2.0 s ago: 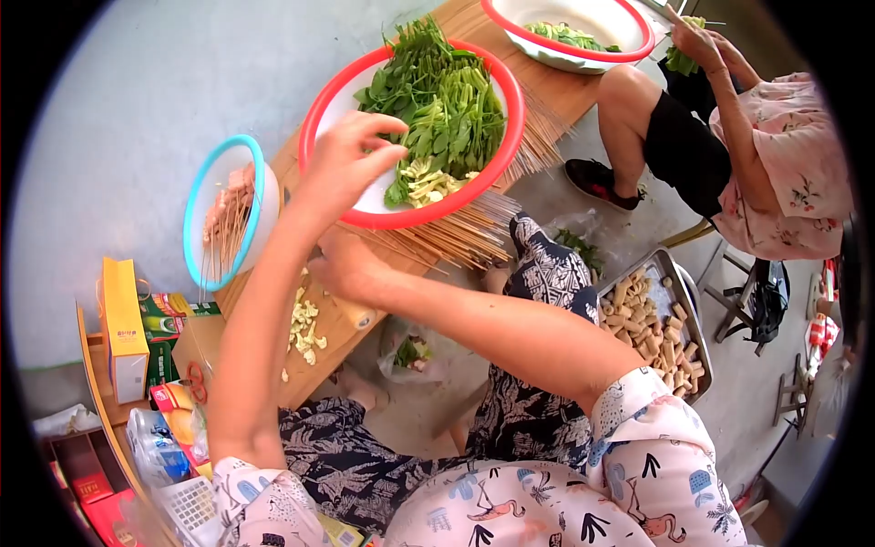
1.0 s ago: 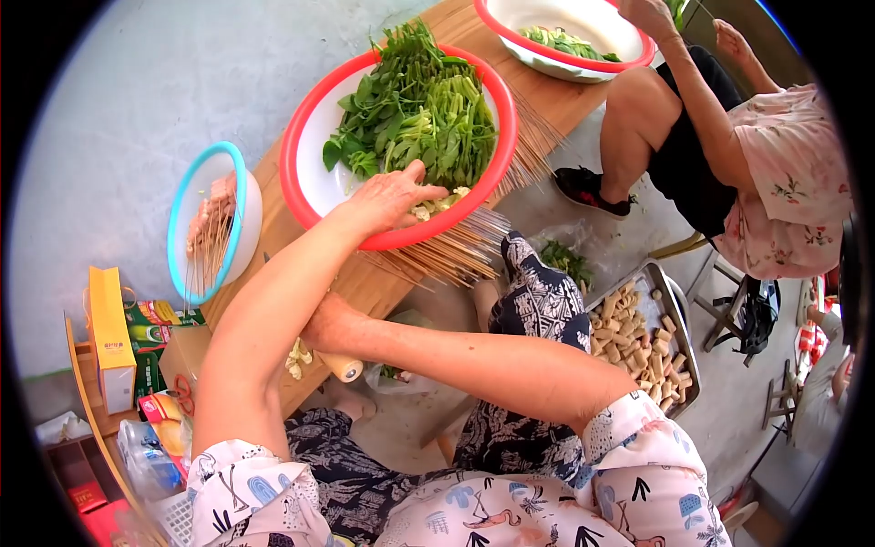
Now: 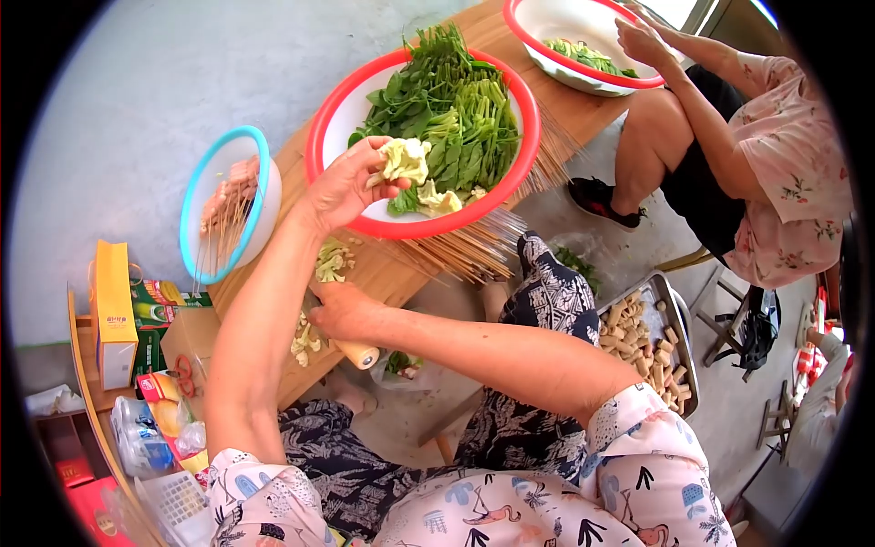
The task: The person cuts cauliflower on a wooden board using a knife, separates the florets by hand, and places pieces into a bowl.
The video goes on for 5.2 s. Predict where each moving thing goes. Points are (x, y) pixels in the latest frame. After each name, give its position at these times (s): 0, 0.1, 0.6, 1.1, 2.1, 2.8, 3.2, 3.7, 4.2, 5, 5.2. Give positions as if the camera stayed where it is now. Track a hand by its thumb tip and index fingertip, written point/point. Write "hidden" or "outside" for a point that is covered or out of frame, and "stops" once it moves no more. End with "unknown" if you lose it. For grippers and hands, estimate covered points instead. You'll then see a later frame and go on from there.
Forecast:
cleaver with wooden handle: (320, 304) (320, 301) (322, 238) (320, 247) (341, 336) (346, 343) (331, 322) (336, 299) (345, 311) (376, 317) (371, 320)
handful of cauliflower pieces: (401, 161) (382, 149) (237, 269) hidden hidden hidden hidden hidden hidden hidden hidden
handful of cauliflower pieces: (446, 200) (446, 200) (446, 200) (446, 200) (462, 200) (451, 175) (329, 168) (298, 302) hidden hidden hidden
pale cauliflower floret: hidden hidden hidden hidden hidden hidden hidden hidden hidden (337, 326) (296, 324)
left hand: (384, 151)/(397, 140) (360, 145)/(376, 133) (221, 276)/(229, 258) (250, 245)/(244, 232) (451, 194)/(460, 187) (453, 164)/(457, 157) (309, 145)/(319, 132) (284, 301)/(285, 295) (308, 317)/(304, 307) (329, 325)/(328, 320) (298, 329)/(289, 319)
right hand: (311, 315)/(318, 306) (313, 317)/(320, 311) (324, 249)/(324, 241) (324, 264)/(327, 260) (315, 320)/(311, 315) (323, 333)/(323, 326) (335, 332)/(337, 324) (346, 309)/(351, 304) (361, 324)/(358, 315) (392, 343)/(390, 307) (388, 347)/(385, 312)

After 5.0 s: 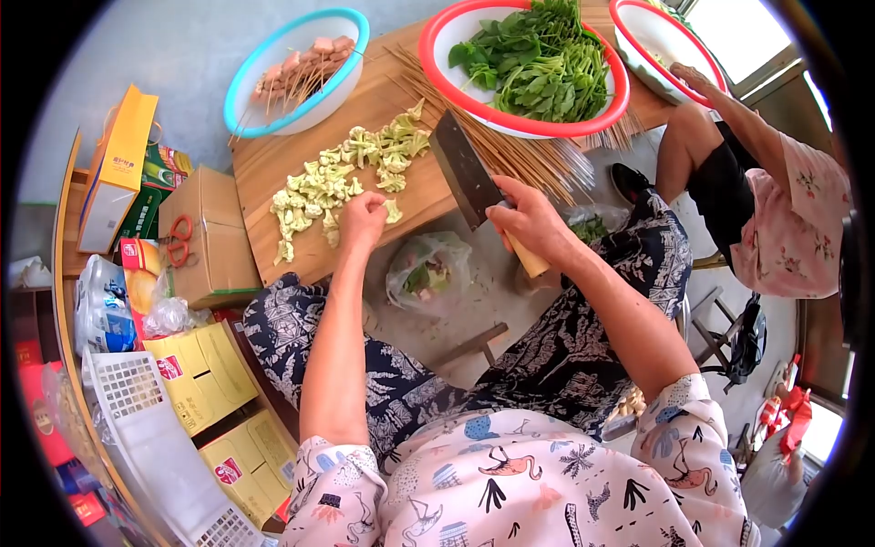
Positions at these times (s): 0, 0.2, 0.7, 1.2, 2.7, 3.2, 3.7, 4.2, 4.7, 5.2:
cleaver with wooden handle: (474, 187) (470, 189) (467, 197) (461, 207) (448, 207) (448, 209) (471, 192) (466, 190) (449, 203) (441, 204)
pale cauliflower floret: (391, 211) (358, 189) hidden hidden hidden hidden hidden hidden hidden hidden
pale cauliflower floret: hidden hidden (394, 188) (402, 206) (408, 206) (404, 208) hidden hidden hidden hidden
pale cauliflower floret: hidden hidden hidden hidden hidden hidden (391, 162) (393, 179) (399, 198) (398, 200)
left hand: (384, 206)/(382, 203) (358, 194)/(353, 180) (384, 185)/(383, 183) (398, 194)/(396, 193) (400, 197)/(403, 193) (396, 201)/(400, 197) (381, 176)/(377, 158) (386, 191)/(385, 176) (384, 206)/(390, 194) (383, 206)/(389, 195)
right hand: (490, 214)/(486, 185) (485, 217)/(482, 188) (482, 222)/(476, 209) (481, 236)/(475, 211) (485, 232)/(476, 221) (483, 242)/(471, 217) (495, 227)/(492, 202) (487, 224)/(484, 198) (481, 236)/(471, 207) (474, 237)/(465, 210)

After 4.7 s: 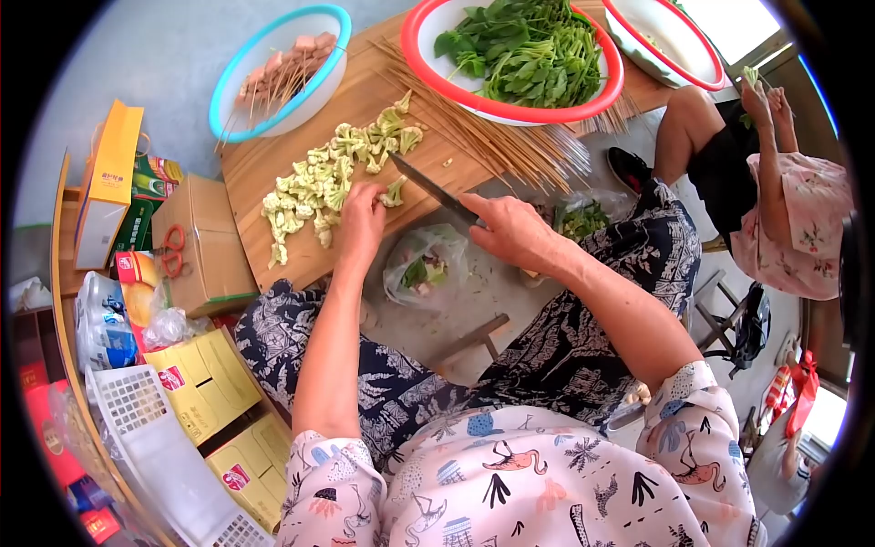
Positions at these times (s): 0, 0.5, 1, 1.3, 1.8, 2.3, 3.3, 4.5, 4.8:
pale cauliflower floret: (392, 194) (392, 196) (391, 195) (360, 187) hidden hidden hidden hidden hidden
pale cauliflower floret: hidden hidden hidden hidden (378, 155) (381, 193) hidden hidden hidden
left hand: (377, 204)/(383, 191) (377, 203)/(383, 192) (378, 204)/(381, 193) (347, 198)/(348, 186) (376, 171)/(370, 165) (374, 201)/(377, 191) (320, 193)/(320, 178) (392, 196)/(390, 193) (394, 193)/(395, 189)

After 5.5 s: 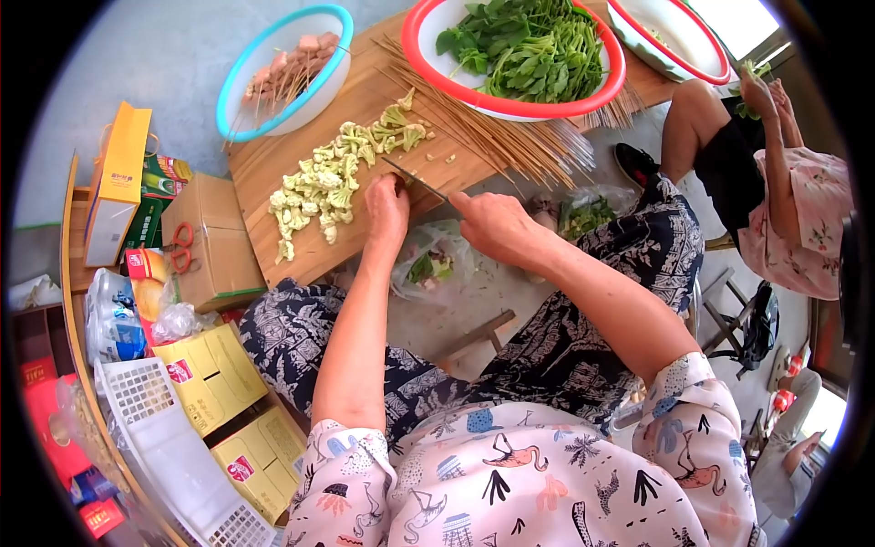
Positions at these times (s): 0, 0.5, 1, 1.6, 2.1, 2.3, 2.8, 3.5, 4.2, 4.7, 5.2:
cleaver with wooden handle: (432, 190) (464, 170) (472, 167) (450, 191) (445, 196) (443, 196) (436, 195) (462, 170) (458, 184) (445, 191) (442, 190)
pale cauliflower floret: (403, 182) (337, 165) hidden hidden hidden hidden hidden hidden hidden hidden hidden
pale cauliflower floret: hidden hidden (404, 125) (404, 190) (403, 190) (404, 190) (403, 191) (352, 167) hidden hidden hidden
pale cauliflower floret: hidden hidden hidden (412, 150) (412, 150) (412, 150) (412, 150) (412, 150) (411, 183) stops
left hand: (397, 186)/(399, 183) (339, 169)/(330, 152) (402, 132)/(403, 118) (403, 189)/(393, 194) (402, 189)/(393, 195) (402, 190)/(393, 197) (399, 191)/(391, 196) (352, 172)/(345, 154) (409, 194)/(408, 178) (393, 188)/(405, 180) (393, 187)/(404, 178)
right hand: (472, 222)/(466, 211) (494, 202)/(492, 185) (497, 200)/(499, 187) (482, 228)/(477, 202) (479, 229)/(479, 217) unknown

